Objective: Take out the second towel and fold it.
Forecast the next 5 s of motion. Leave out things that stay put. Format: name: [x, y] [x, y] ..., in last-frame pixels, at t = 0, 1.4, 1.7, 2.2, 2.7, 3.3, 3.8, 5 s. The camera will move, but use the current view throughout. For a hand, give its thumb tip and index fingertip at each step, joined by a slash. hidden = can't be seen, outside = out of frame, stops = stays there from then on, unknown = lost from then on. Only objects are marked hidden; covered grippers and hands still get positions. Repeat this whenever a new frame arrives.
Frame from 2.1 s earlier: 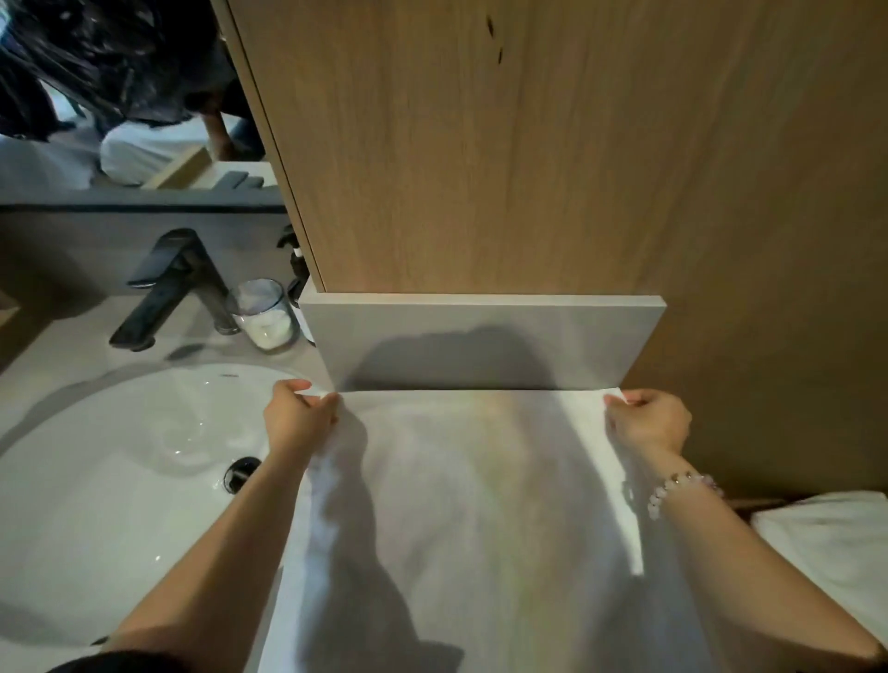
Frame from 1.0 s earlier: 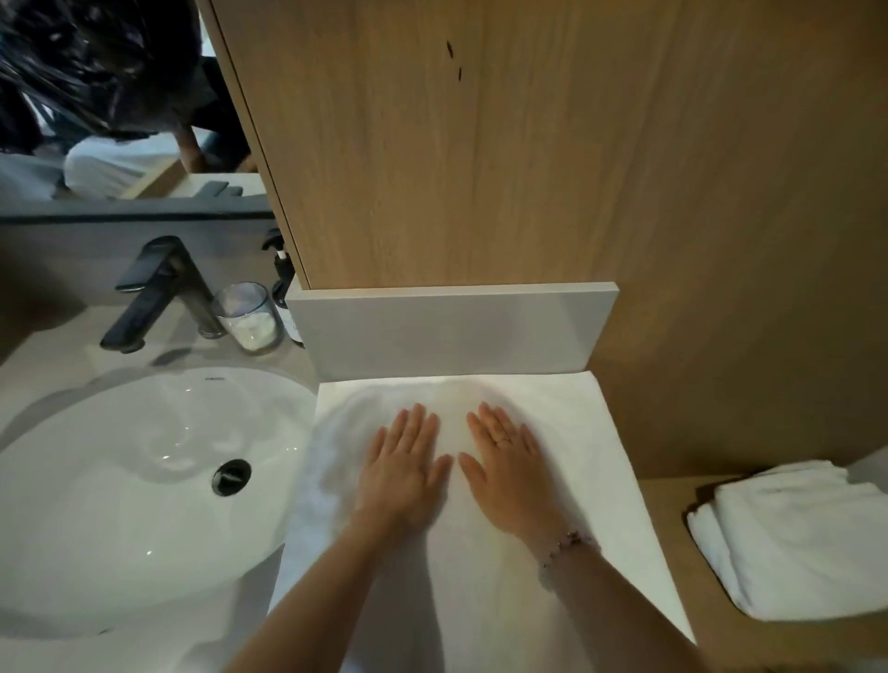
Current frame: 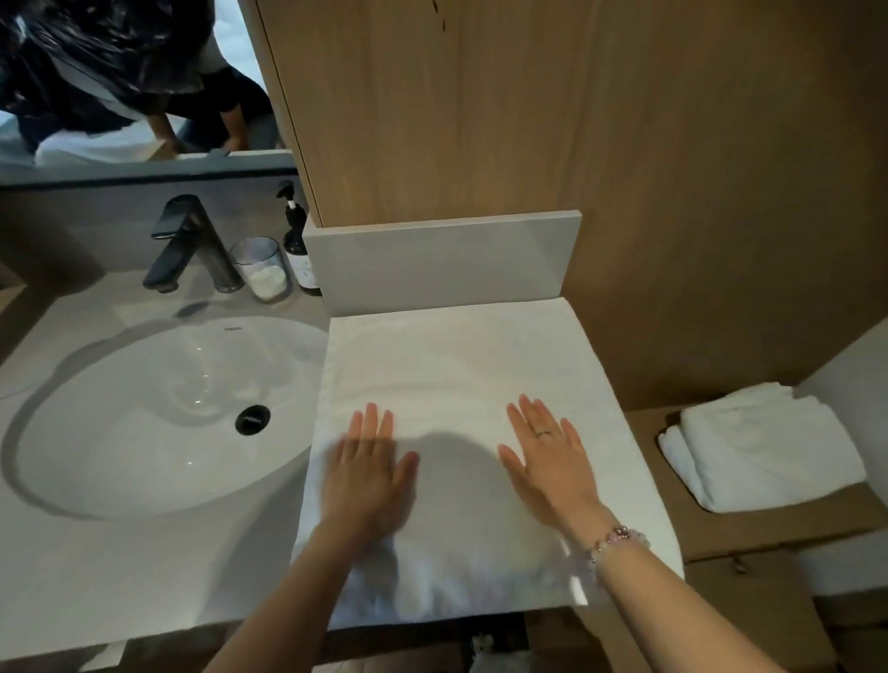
white hand towel: [465, 437] [478, 444] [478, 453] [479, 454] [482, 462] [477, 460] [483, 455] [487, 460]
left hand: [414, 452]/[388, 402] [423, 552]/[377, 496] [375, 567]/[320, 519] [301, 593]/[300, 593] [299, 568]/[304, 561] [292, 577]/[304, 566] [308, 577]/[319, 574] [317, 565]/[327, 601]
right hand: [501, 439]/[508, 398] [559, 506]/[558, 449] [577, 502]/[575, 451] [648, 532]/[695, 517] [667, 564]/[687, 544] [659, 602]/[658, 548] [696, 578]/[691, 552] [669, 505]/[665, 516]

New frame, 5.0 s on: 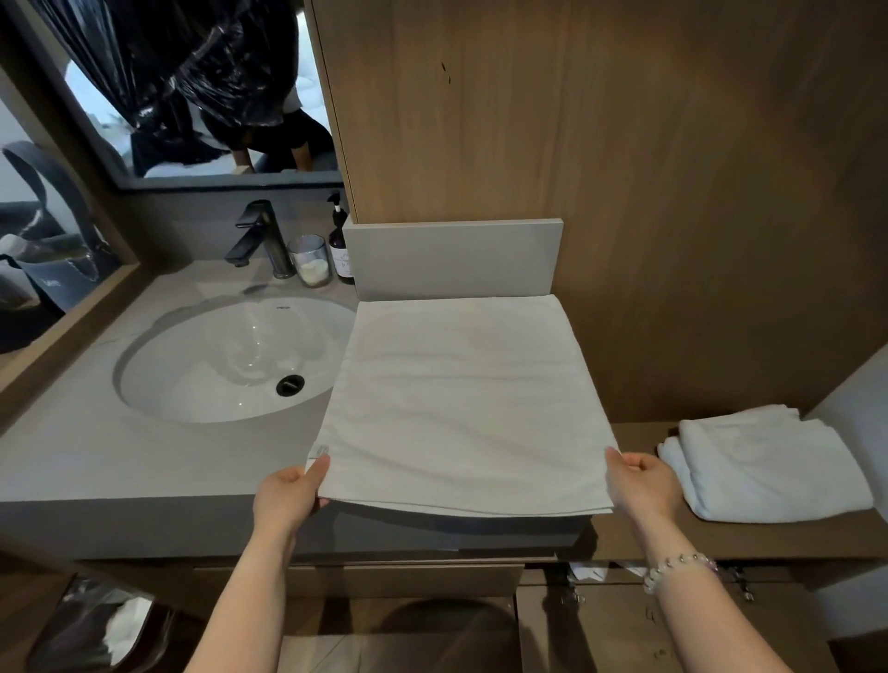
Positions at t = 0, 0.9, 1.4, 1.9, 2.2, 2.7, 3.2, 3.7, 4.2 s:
white hand towel: [462, 397] [463, 389] [466, 385] [463, 376] [455, 365] [451, 355] stops
left hand: [326, 457]/[330, 483] [317, 451]/[323, 450] [324, 441]/[332, 453] [328, 394]/[334, 409] [330, 365]/[334, 376] [340, 340]/[339, 352] [346, 339]/[340, 354] [351, 339]/[342, 351] [447, 364]/[438, 347]
right hand: [611, 449]/[610, 461] [619, 463]/[602, 433] [610, 409]/[605, 412] [600, 388]/[598, 396] [588, 371]/[587, 381] [574, 346]/[575, 362] [572, 347]/[566, 369] [572, 349]/[570, 365] [452, 363]/[454, 350]

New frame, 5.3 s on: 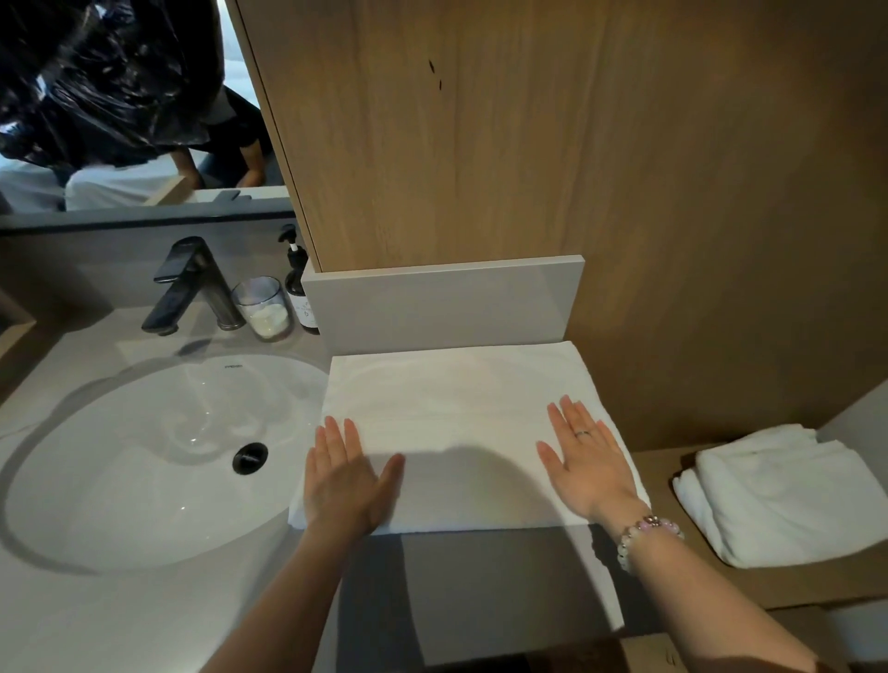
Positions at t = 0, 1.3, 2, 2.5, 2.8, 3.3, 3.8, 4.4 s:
white hand towel: [462, 438] [464, 440] [469, 432] [467, 461] [470, 473] [472, 480] stops
left hand: [396, 449]/[344, 414] [346, 383]/[356, 387] [325, 358]/[339, 368] [336, 431]/[312, 430] [350, 465]/[331, 463] [343, 490]/[347, 455] [349, 466]/[347, 441] [340, 489]/[334, 444]
right hand: [540, 439]/[551, 398] [546, 361]/[544, 364] [568, 329]/[570, 348] [586, 410]/[595, 411] [599, 443]/[618, 442] [607, 453]/[596, 426] [587, 446]/[593, 416] [598, 489]/[589, 431]

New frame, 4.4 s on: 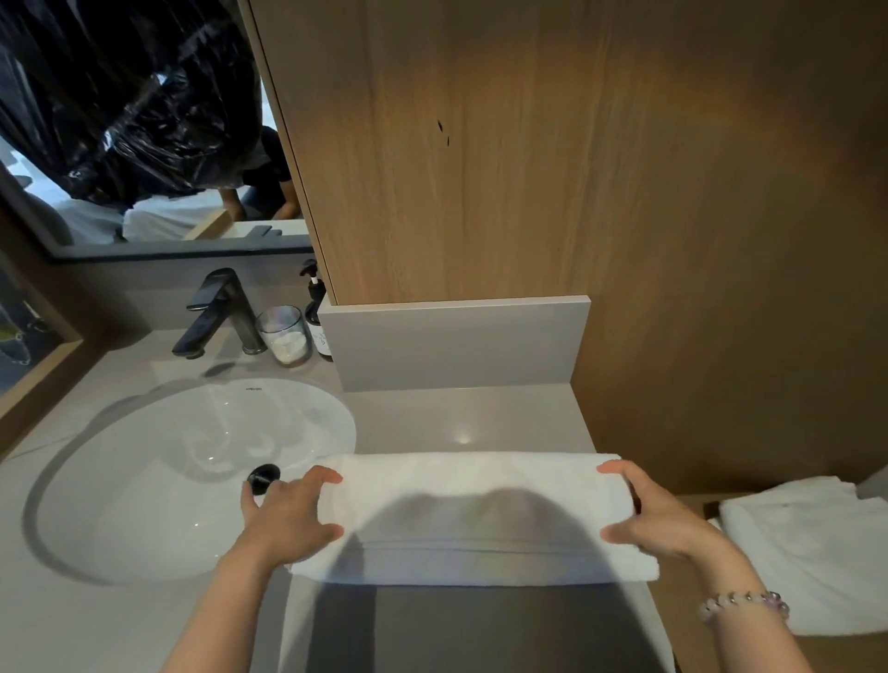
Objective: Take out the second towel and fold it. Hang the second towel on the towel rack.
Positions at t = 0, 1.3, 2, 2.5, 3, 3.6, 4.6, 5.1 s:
white hand towel: [475, 518] [468, 517] [469, 509] [477, 523] [622, 496] outside hidden hidden
left hand: [341, 517]/[338, 471] [411, 498]/[372, 452] [475, 465]/[473, 454] [485, 462]/[514, 452] [606, 422]/[647, 380] outside unknown
right hand: [599, 535]/[592, 472] [519, 477]/[545, 433] [489, 549]/[491, 558] [545, 485]/[559, 453] [695, 442]/[724, 399] outside unknown

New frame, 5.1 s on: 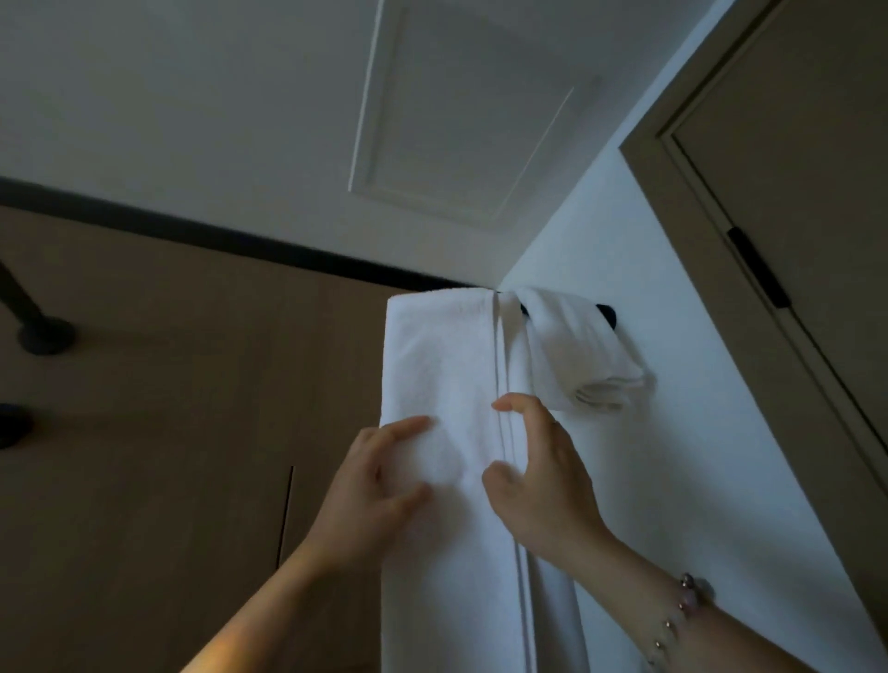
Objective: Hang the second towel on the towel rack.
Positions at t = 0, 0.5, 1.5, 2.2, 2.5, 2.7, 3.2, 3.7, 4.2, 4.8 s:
white hand towel: [465, 520] [488, 380] [460, 343] [469, 355] [447, 342] [461, 341] [479, 343] [474, 328] [468, 318] [478, 325]
left hand: [432, 494]/[435, 419] [461, 339]/[441, 286] [459, 310]/[440, 258] [454, 313]/[435, 246] [446, 292]/[435, 242] [452, 280]/[425, 239] [444, 297]/[419, 291] [443, 279]/[419, 276] [458, 283]/[421, 272] [456, 297]/[466, 315]
right hand: [492, 460]/[487, 400] [510, 325]/[504, 272] [489, 309]/[484, 263] [463, 258]/[470, 251] [466, 263]/[469, 255] [468, 263]/[461, 261] [454, 260]/[454, 262] [484, 293]/[516, 273] [485, 276]/[504, 262] [485, 282]/[479, 303]

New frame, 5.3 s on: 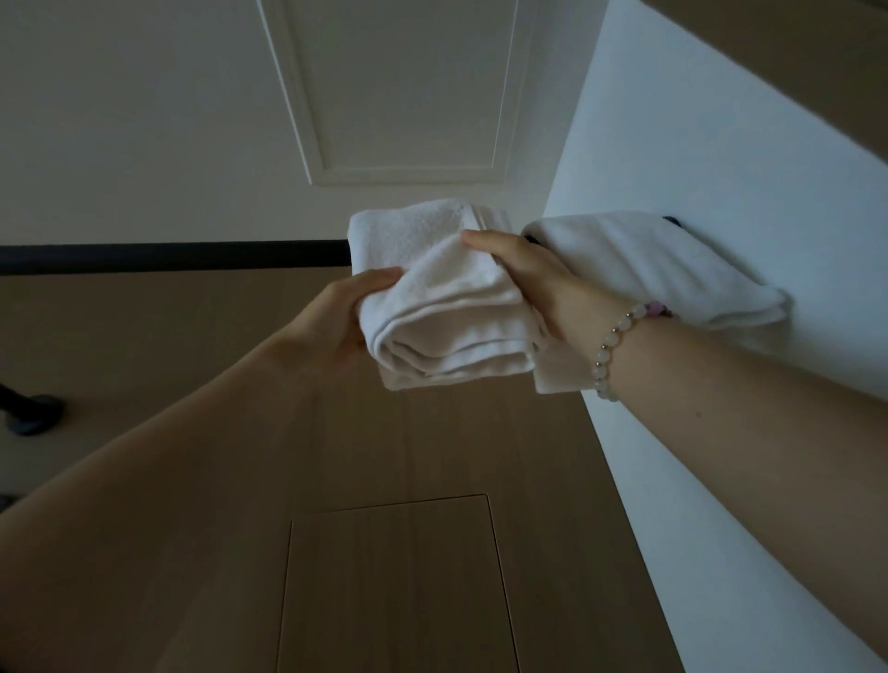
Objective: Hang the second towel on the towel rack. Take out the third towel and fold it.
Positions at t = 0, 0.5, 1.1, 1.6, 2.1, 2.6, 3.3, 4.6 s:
white hand towel: [441, 287] [463, 287] [489, 302] [488, 289] [501, 315] hidden hidden hidden
left hand: [405, 273]/[428, 313] [468, 299]/[466, 331] [487, 342]/[482, 330] [467, 324]/[469, 329] [434, 565]/[435, 574] outside unknown
right hand: [454, 235]/[465, 275] [491, 298]/[487, 320] [524, 324]/[517, 326] [530, 320]/[530, 325] [525, 596]/[550, 565] outside unknown

